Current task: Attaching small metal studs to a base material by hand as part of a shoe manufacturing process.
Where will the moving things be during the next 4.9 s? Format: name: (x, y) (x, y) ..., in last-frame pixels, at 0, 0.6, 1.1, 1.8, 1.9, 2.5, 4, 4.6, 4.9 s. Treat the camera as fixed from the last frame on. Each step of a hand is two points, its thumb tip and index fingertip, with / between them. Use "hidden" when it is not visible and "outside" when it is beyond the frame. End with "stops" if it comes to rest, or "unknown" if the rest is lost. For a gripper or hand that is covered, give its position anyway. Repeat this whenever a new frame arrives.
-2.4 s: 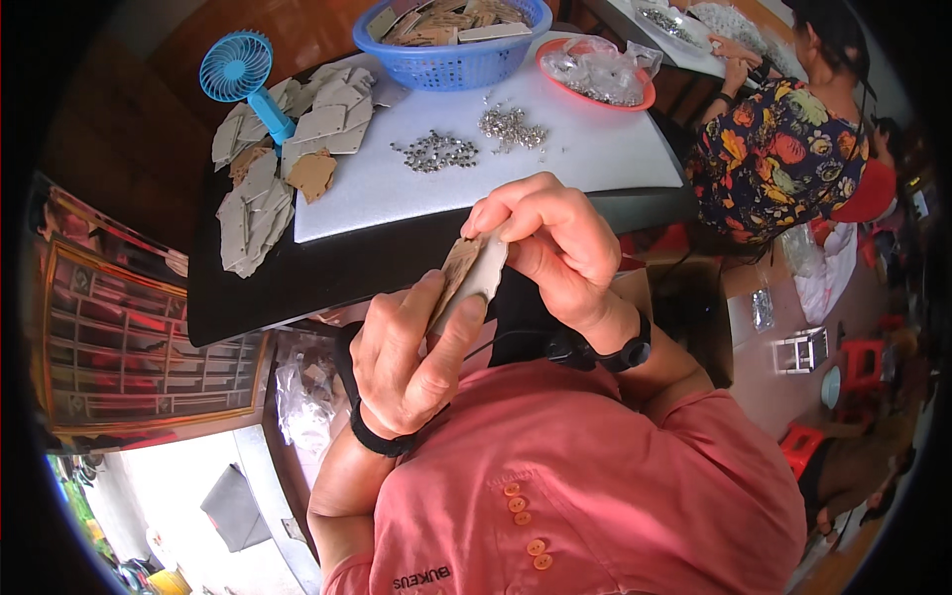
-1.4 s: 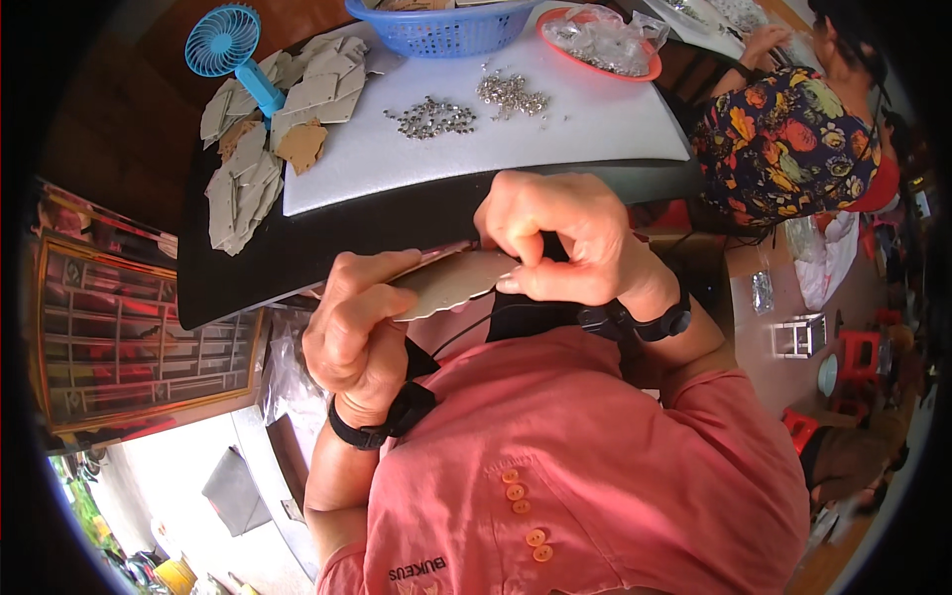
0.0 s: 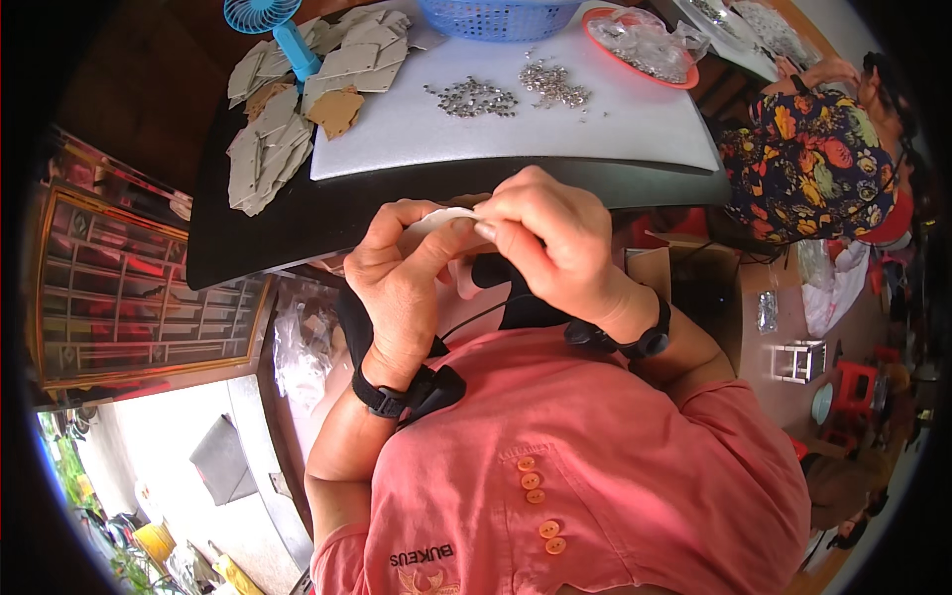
off-white scalloped leather piece: (443, 219) (454, 268) (447, 260) (406, 268) stops
brown scalloped backing card: (458, 202) (432, 246) (435, 242) (406, 242) (405, 241) (398, 238) (404, 240) stops
left hand: (454, 227)/(443, 217) (449, 275)/(425, 267) (442, 262)/(422, 255) (425, 266)/(390, 258) (424, 266)/(389, 257) (419, 257)/(384, 256) (419, 268)/(383, 261) (420, 269)/(382, 263) (416, 261)/(385, 260)
right hand: (489, 216)/(488, 206) (485, 253)/(475, 248) (477, 262)/(468, 255) (442, 280)/(442, 264) (440, 281)/(442, 263) (430, 270)/(432, 252) (439, 275)/(432, 253) (433, 286)/(442, 266) (431, 281)/(440, 263)

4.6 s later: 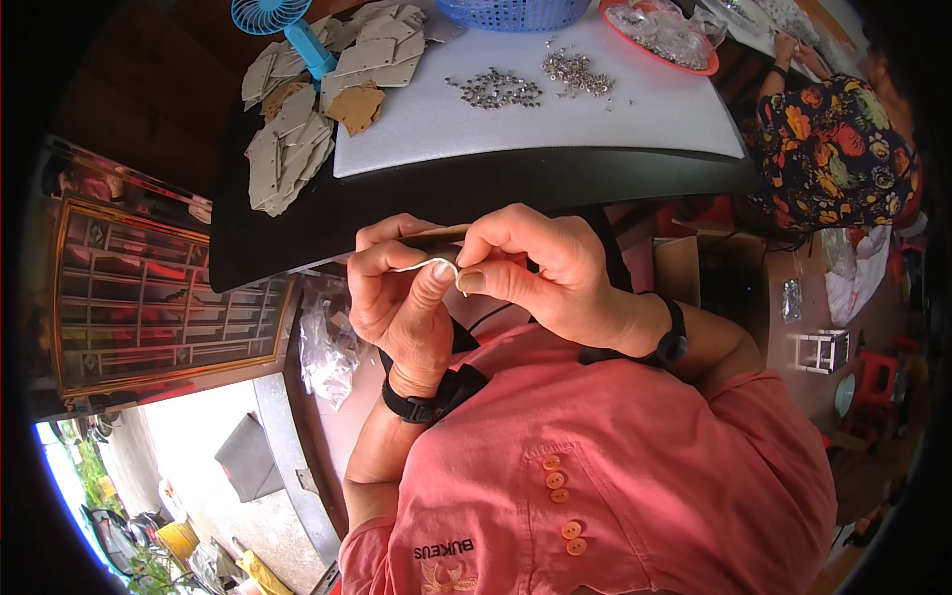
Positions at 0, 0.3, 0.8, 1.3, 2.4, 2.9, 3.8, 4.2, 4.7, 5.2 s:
off-white scalloped leather piece: (434, 260) (436, 255) (434, 253) (438, 253) (441, 232) (439, 178) (473, 186) (474, 189) (474, 203) (473, 215)
brown scalloped backing card: (436, 234) (438, 229) (436, 231) (432, 232) (441, 220) (427, 158) (381, 152) (379, 163) stops
left hand: (451, 262)/(412, 258) (446, 255)/(414, 254) (440, 258)/(410, 252) (446, 258)/(412, 253) (442, 237)/(417, 238) (452, 225)/(428, 170) (451, 197)/(433, 170) (448, 208)/(441, 184) (446, 208)/(443, 194) (452, 220)/(448, 210)
right hand: (465, 280)/(473, 258) (463, 274)/(471, 256) (472, 259)/(471, 245) (474, 258)/(461, 241) (509, 242)/(502, 235) (422, 216)/(438, 156) (487, 205)/(475, 170) (479, 215)/(479, 192) (480, 221)/(467, 191) (489, 226)/(477, 208)

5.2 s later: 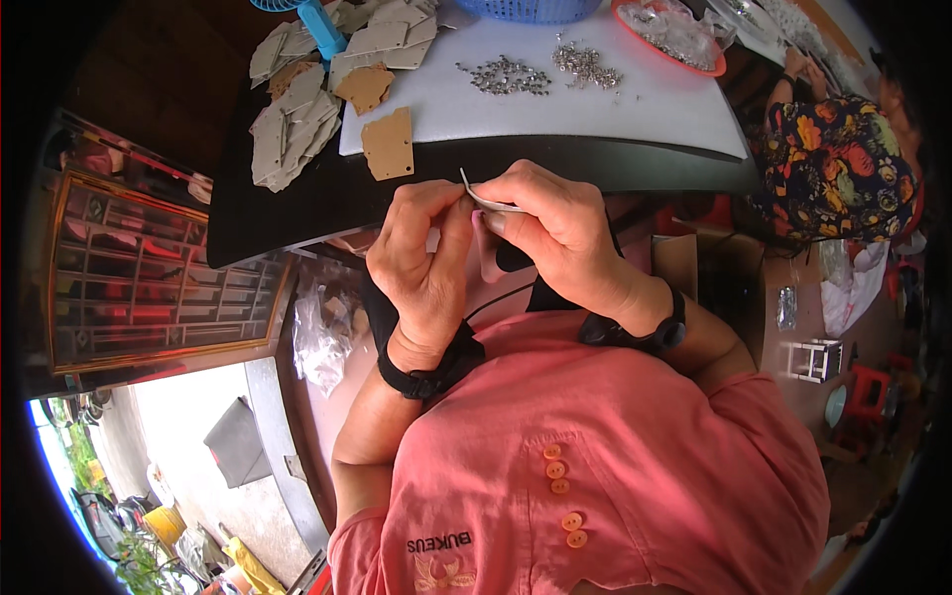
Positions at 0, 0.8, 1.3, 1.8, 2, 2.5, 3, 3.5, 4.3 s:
off-white scalloped leather piece: (482, 201) (493, 207) (514, 206) (499, 210) (500, 216) (484, 204) (482, 197) (476, 208) (482, 217)
left hand: (460, 205)/(457, 194) (469, 210)/(470, 204) (416, 208)/(420, 193) (453, 208)/(440, 182) (464, 210)/(454, 203) (470, 211)/(464, 205) (472, 210)/(472, 201) (468, 220)/(470, 214) (453, 218)/(463, 212)
right hand: (498, 213)/(487, 193) (507, 217)/(497, 205) (525, 199)/(512, 184) (520, 209)/(519, 203) (517, 209)/(522, 201) (500, 210)/(502, 205) (498, 205)/(490, 195) (490, 220)/(486, 216) (496, 220)/(486, 213)

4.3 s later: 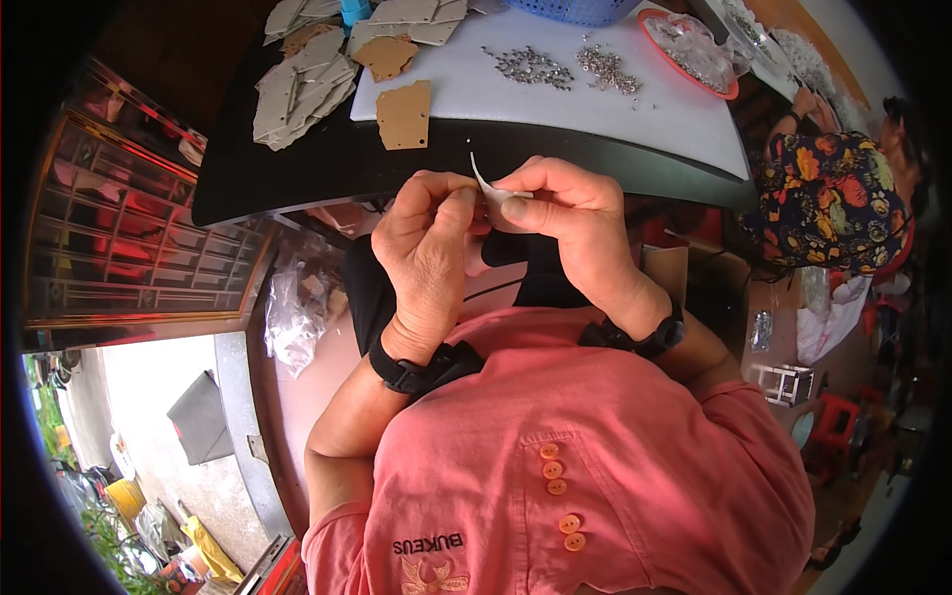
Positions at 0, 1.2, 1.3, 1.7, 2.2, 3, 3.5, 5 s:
off-white scalloped leather piece: (494, 196) (491, 192) (493, 196) (489, 191) (489, 192) (499, 177) (495, 178) (509, 189)
left hand: (464, 195)/(474, 189) (463, 194)/(469, 195) (464, 191)/(472, 193) (474, 198)/(474, 199) (474, 199)/(470, 200) (445, 195)/(451, 178) (475, 187)/(476, 181) (461, 199)/(468, 184)
right hand: (508, 201)/(498, 193) (500, 195)/(491, 192) (504, 191)/(493, 190) (500, 198)/(490, 192) (499, 201)/(493, 198) (526, 172)/(516, 162) (511, 188)/(505, 185) (534, 179)/(525, 170)

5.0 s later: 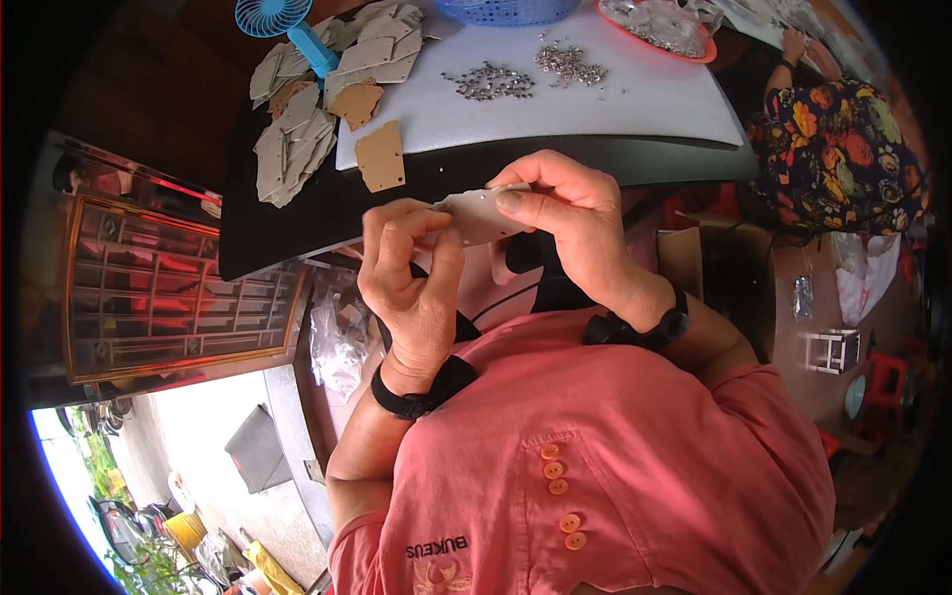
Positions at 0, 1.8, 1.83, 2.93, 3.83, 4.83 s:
off-white scalloped leather piece: (482, 216) (484, 223) (484, 223) (485, 221) (421, 209) (498, 185)
left hand: (441, 233)/(442, 219) (467, 236)/(467, 235) (467, 236)/(467, 235) (473, 232)/(473, 232) (409, 217)/(407, 193) (403, 184)/(372, 160)
right hand: (503, 201)/(494, 193) (498, 232)/(493, 229) (498, 231)/(493, 229) (496, 230)/(493, 225) (458, 195)/(447, 172) (530, 166)/(525, 164)

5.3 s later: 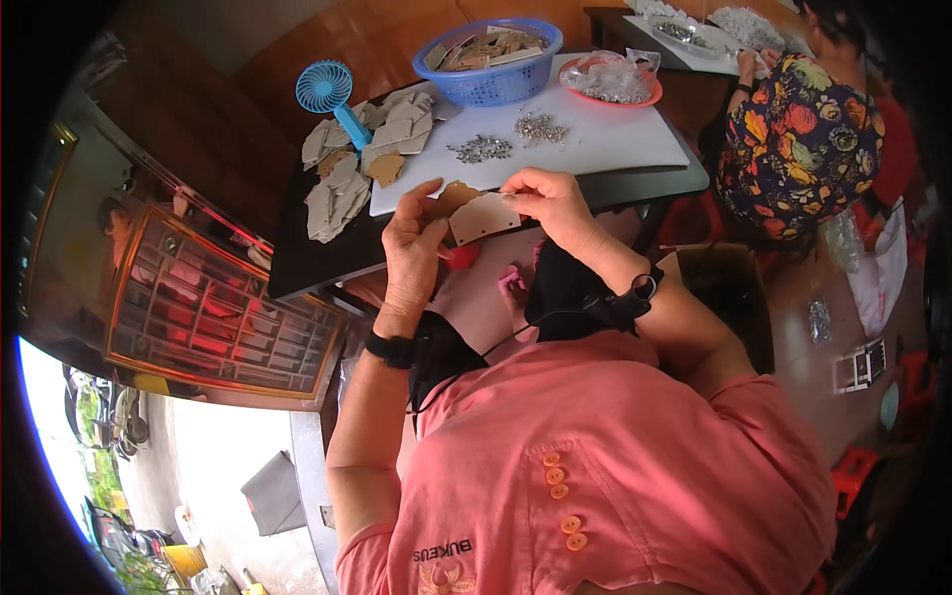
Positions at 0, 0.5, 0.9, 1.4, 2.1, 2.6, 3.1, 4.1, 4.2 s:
off-white scalloped leather piece: (483, 217) (490, 193) (486, 193) (496, 185) (505, 188) (507, 195) (500, 205) (497, 256) (497, 256)
brown scalloped backing card: (452, 198) (484, 186) hidden hidden hidden hidden hidden (496, 242) (499, 242)
left hand: (442, 221)/(436, 184) (467, 207)/(474, 184) (462, 200)/(464, 180) (464, 199)/(470, 178) (474, 192)/(479, 176) (479, 206)/(481, 194) (479, 219)/(481, 208) (484, 274)/(482, 245) (484, 274)/(486, 244)
right hand: (504, 202)/(502, 200) (512, 176)/(511, 169) (508, 190)/(511, 178) (516, 184)/(518, 174) (526, 187)/(521, 171) (530, 191)/(524, 175) (523, 201)/(521, 194) (522, 243)/(531, 222) (522, 245)/(531, 222)

